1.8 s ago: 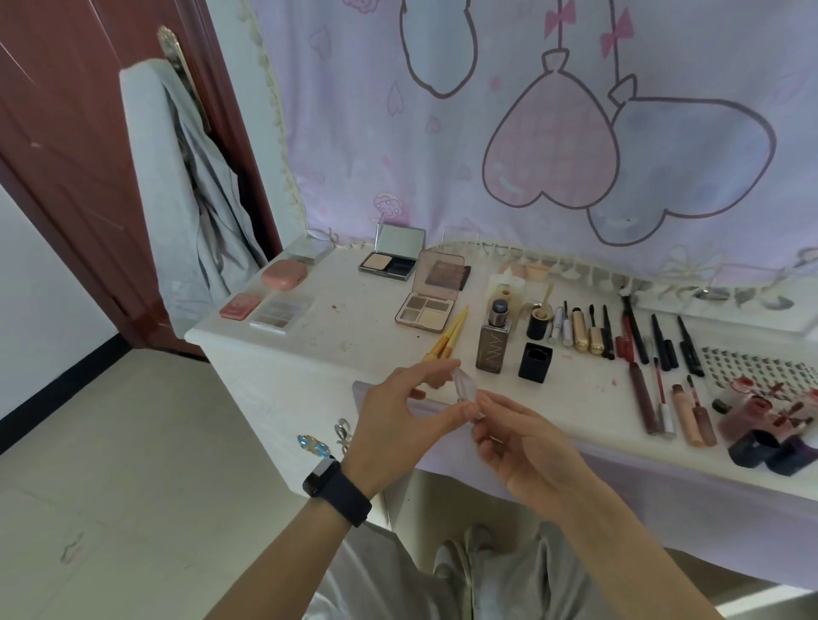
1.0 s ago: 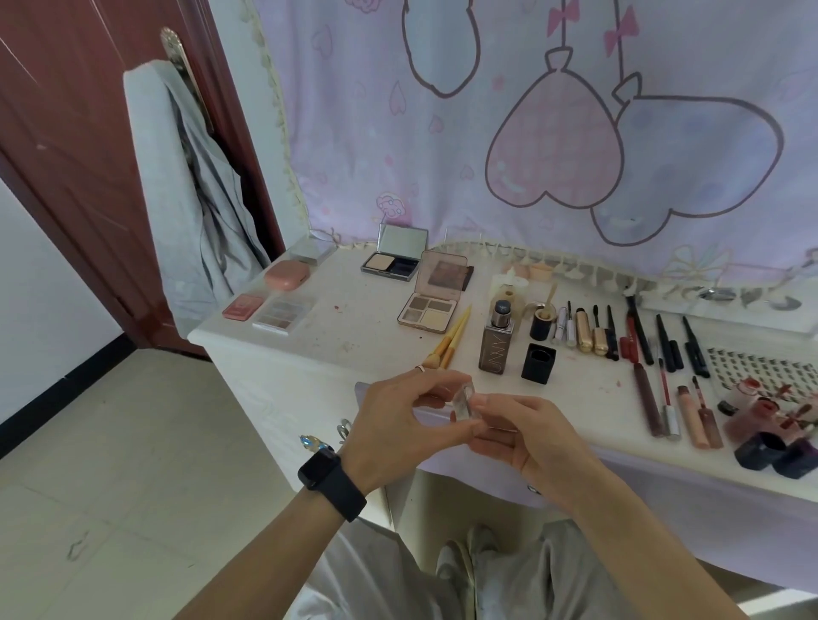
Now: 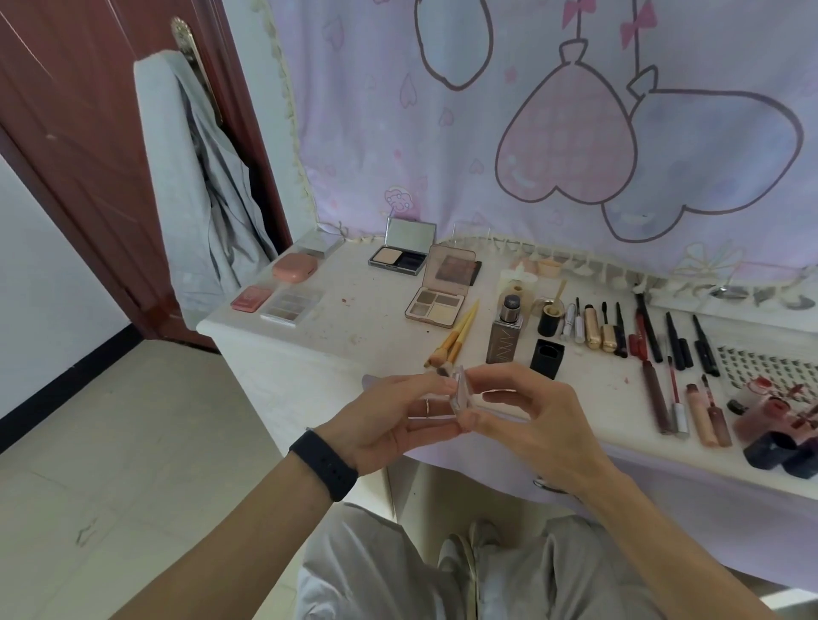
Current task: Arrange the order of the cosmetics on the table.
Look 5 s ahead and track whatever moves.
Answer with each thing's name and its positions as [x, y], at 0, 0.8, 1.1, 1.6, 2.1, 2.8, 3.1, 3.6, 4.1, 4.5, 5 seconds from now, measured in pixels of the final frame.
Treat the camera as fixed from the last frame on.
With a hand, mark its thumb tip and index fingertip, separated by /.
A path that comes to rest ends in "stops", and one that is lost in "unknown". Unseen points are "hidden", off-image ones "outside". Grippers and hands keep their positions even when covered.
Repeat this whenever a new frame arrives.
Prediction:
small clear single eyeshadow case: [459, 390] [425, 415] [422, 417] [408, 400] [403, 346] [416, 351] stops
white nine-pan eyeshadow palette with clear lid: [291, 304] [291, 304] [291, 304] [291, 304] [291, 304] [291, 304] [291, 304] [291, 304] [291, 304] [305, 312] [328, 330]
left hand: [457, 389]/[468, 393] [419, 399]/[437, 391] [435, 433]/[438, 378] [427, 410]/[419, 358] [421, 346]/[397, 328] [434, 350]/[405, 341] [427, 351]/[402, 331] [408, 353]/[396, 335] [334, 316]/[300, 297] [329, 329]/[322, 315] [341, 339]/[312, 317]
right hand: [463, 415]/[464, 374] [464, 389]/[455, 388] [462, 392]/[455, 388] [448, 379]/[437, 374] [474, 423]/[476, 396] [475, 423]/[477, 396] [475, 421]/[478, 394] [475, 423]/[484, 393] [478, 419]/[493, 383] stops

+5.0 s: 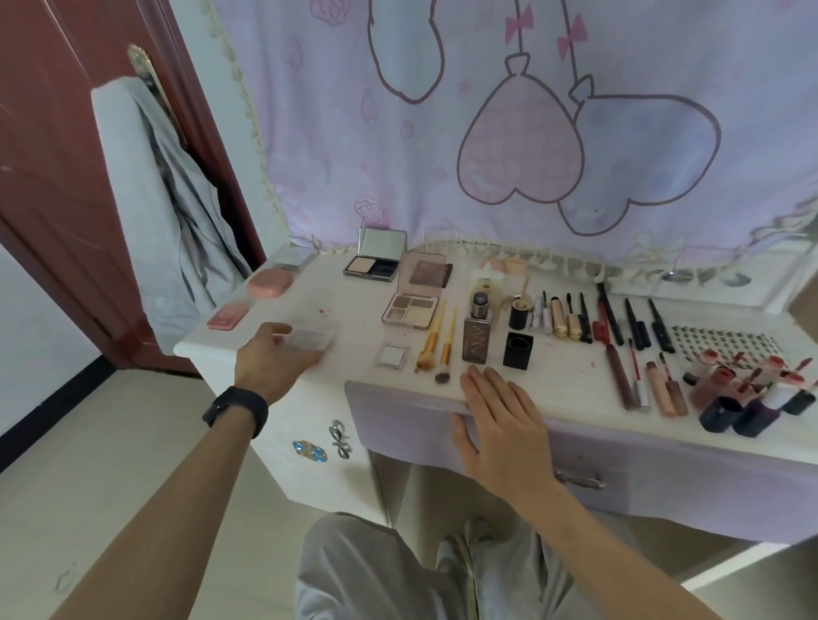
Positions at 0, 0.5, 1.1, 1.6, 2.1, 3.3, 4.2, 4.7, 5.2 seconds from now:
white nine-pan eyeshadow palette with clear lid: [307, 340] [422, 382] [431, 391] [434, 395] [418, 401] [276, 338] [350, 304] stops
left hand: [321, 348]/[290, 329] [433, 416]/[407, 355] [459, 424]/[433, 350] [459, 425]/[436, 354] [426, 428]/[403, 356] [310, 335]/[278, 306] [371, 299]/[346, 302] [368, 292]/[336, 286] [253, 309]/[237, 293]
right hand: [459, 415]/[469, 376] [458, 379]/[450, 379] [452, 401]/[437, 405] [451, 392]/[438, 398] [471, 372]/[445, 386] [360, 382]/[353, 373] [325, 418]/[325, 355] stops

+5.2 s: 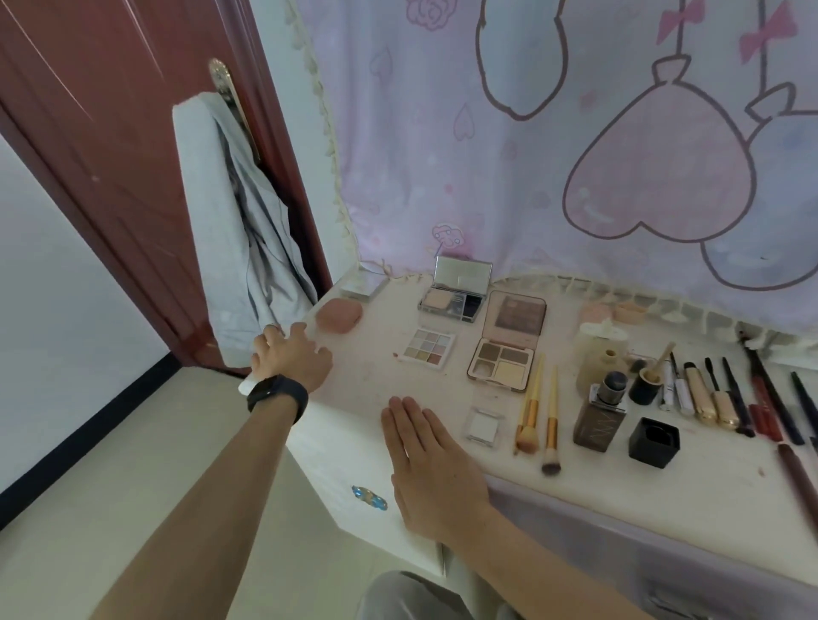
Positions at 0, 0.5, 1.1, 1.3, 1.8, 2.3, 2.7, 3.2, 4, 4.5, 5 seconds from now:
small rectangular pink blush case: [299, 358] [302, 363] [394, 412] [493, 452] [624, 507] [609, 530] [597, 537] [573, 521] [523, 534] [412, 423] [411, 397]
left hand: [322, 350]/[305, 329] [311, 370]/[296, 356] [389, 440]/[362, 395] [486, 487]/[460, 417] [676, 569]/[632, 471] [634, 572]/[629, 491] [632, 588]/[620, 499] [596, 567]/[568, 476] [557, 565]/[559, 494] [432, 428]/[418, 413] [418, 402]/[398, 377]
right hand: [404, 493]/[401, 414] [395, 484]/[397, 412] [452, 474]/[445, 462] [561, 473]/[535, 461] [645, 538]/[609, 524] [636, 548]/[592, 528] [608, 524]/[591, 511] [611, 515]/[580, 504] [572, 501]/[555, 500] [579, 529]/[572, 515] [581, 541]/[588, 497]

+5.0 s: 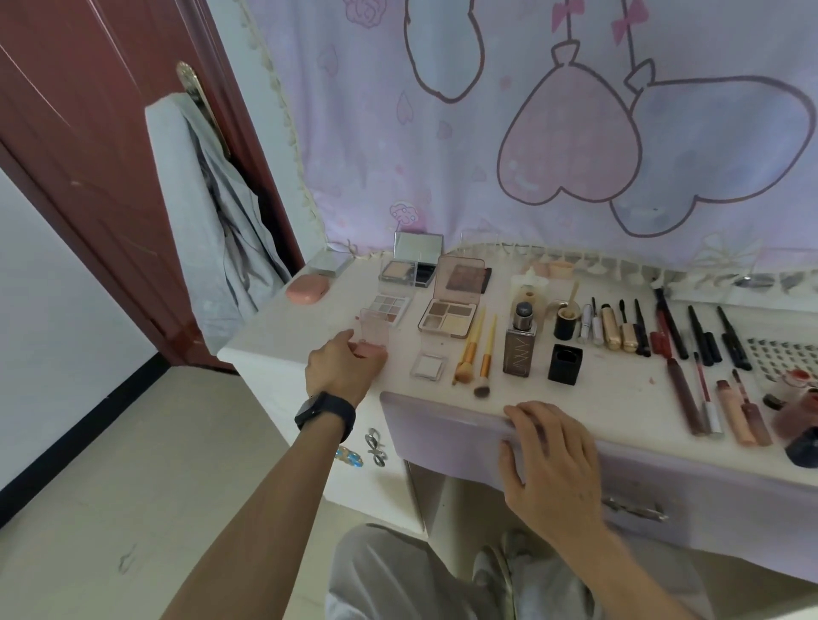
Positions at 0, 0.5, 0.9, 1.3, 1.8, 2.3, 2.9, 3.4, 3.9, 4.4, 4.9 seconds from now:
rounded pink powder compact: [307, 289] [307, 289] [307, 289] [307, 289] [307, 285] [236, 299] [401, 370] [471, 387] [456, 391] stops
left hand: [371, 348]/[356, 332] [382, 344]/[354, 334] [279, 355]/[264, 332] [271, 316]/[257, 299] [318, 287]/[305, 278] [252, 287]/[239, 295] [395, 399]/[400, 346] [489, 426]/[453, 349] [471, 429]/[444, 351] [453, 411]/[442, 372] [448, 399]/[447, 379]
right hand: [508, 448]/[514, 413] [515, 461]/[513, 418] [360, 447]/[352, 405] [292, 382]/[279, 329] [293, 386]/[278, 332] [289, 385]/[282, 335] [430, 369]/[425, 376] [487, 397]/[460, 401] [480, 403]/[462, 403] [459, 425]/[455, 385] [472, 389]/[456, 354]

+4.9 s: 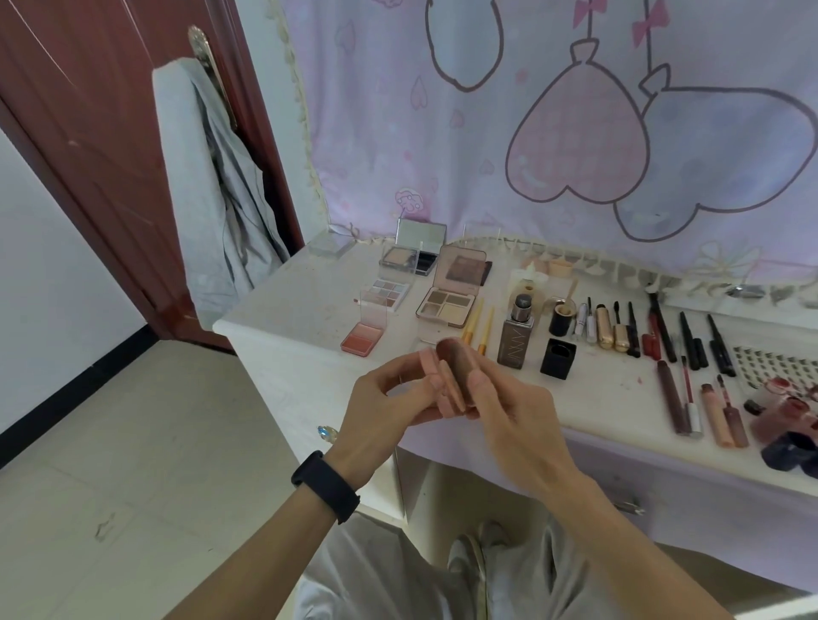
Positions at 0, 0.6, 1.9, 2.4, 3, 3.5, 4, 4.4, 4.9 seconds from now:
rounded pink powder compact: [447, 378] [426, 374] [397, 380] [385, 389] [312, 342] [304, 323] stops
left hand: [445, 381]/[444, 362] [410, 358]/[435, 359] [400, 382]/[388, 330] [403, 430]/[398, 357] [341, 363]/[313, 326] [330, 321]/[295, 321] [331, 315]/[284, 304] [310, 295]/[275, 291] [345, 241]/[321, 236]
right hand: [469, 372]/[455, 338] [452, 366]/[438, 366] [444, 371]/[438, 317] [441, 370]/[427, 321] [438, 383]/[446, 351] [471, 418]/[503, 382] [474, 427]/[504, 380] [399, 415]/[397, 363] [388, 395]/[381, 364]

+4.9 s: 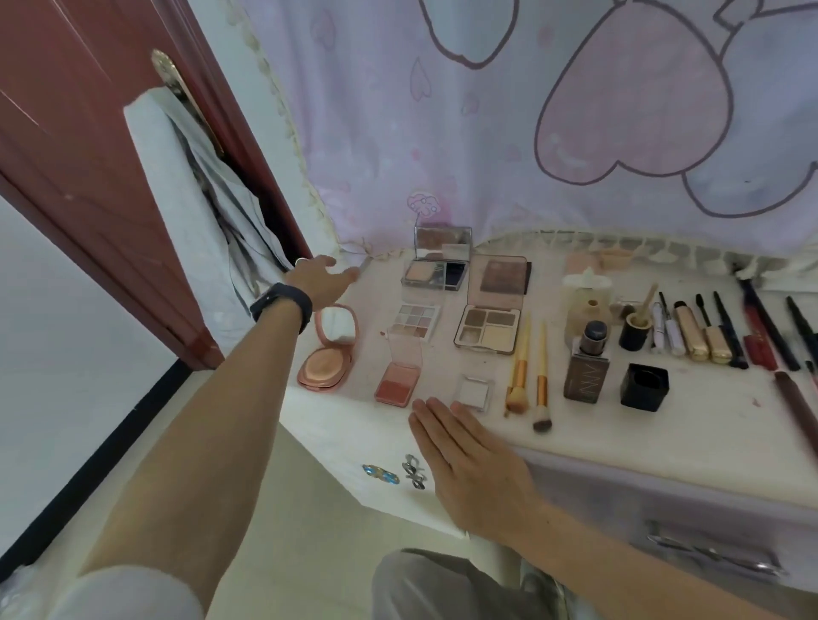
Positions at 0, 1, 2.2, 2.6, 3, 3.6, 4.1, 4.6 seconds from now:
square silver-white compact: [348, 262] [367, 270] [474, 425] [502, 416] [520, 440] [491, 446] [516, 461] [513, 458]
left hand: [359, 269]/[332, 264] [378, 272]/[357, 261] [493, 473]/[463, 372] [554, 474]/[487, 376] [558, 495]/[522, 383] [503, 435]/[500, 416] [535, 477]/[509, 402] [512, 465]/[521, 413]
right hand: [440, 455]/[424, 412] [441, 462]/[420, 411] [511, 433]/[506, 415] [546, 457]/[515, 443] [536, 459]/[512, 424] [521, 473]/[504, 447] [523, 498]/[502, 425] [514, 491]/[479, 436]

